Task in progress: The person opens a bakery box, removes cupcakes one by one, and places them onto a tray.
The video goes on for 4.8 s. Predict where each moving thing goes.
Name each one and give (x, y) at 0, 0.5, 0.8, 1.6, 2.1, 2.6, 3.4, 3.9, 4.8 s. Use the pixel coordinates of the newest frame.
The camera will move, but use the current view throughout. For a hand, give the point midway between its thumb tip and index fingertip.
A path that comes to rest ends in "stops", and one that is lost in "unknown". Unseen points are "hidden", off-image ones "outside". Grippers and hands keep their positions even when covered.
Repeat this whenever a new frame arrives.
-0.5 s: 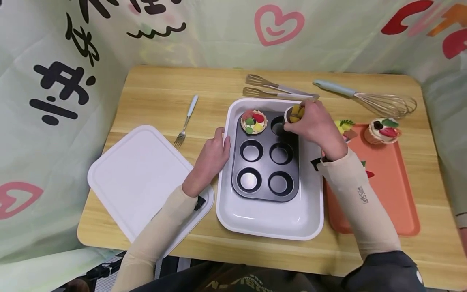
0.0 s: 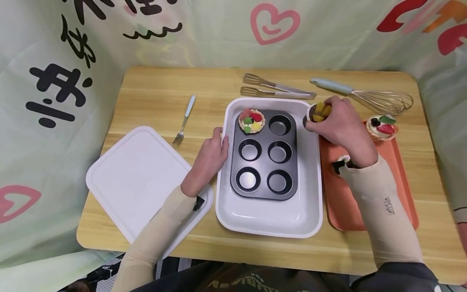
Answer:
chocolate cupcake with yellow fruit slices: (318, 114) (356, 119) (389, 127) (395, 158) (393, 161) (392, 163) (390, 167) stops
right hand: (321, 114) (355, 124) (390, 130) (401, 158) (398, 163) (398, 163) (399, 129) (334, 102) (254, 112)

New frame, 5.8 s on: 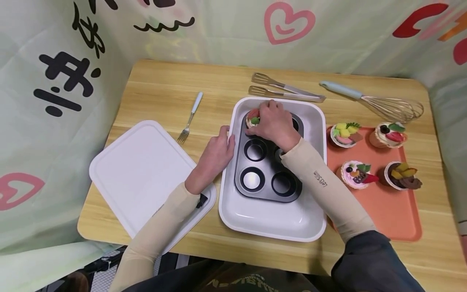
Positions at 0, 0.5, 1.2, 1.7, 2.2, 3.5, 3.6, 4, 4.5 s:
cream cupcake with mixed fruit and green leaf: (257, 121) (257, 120) (259, 118) (265, 110) (281, 115) (373, 174) (376, 178) (373, 198) (368, 203)
right hand: (259, 122) (259, 123) (258, 122) (265, 112) (284, 116) (371, 177) (374, 183) (374, 199) (368, 205)

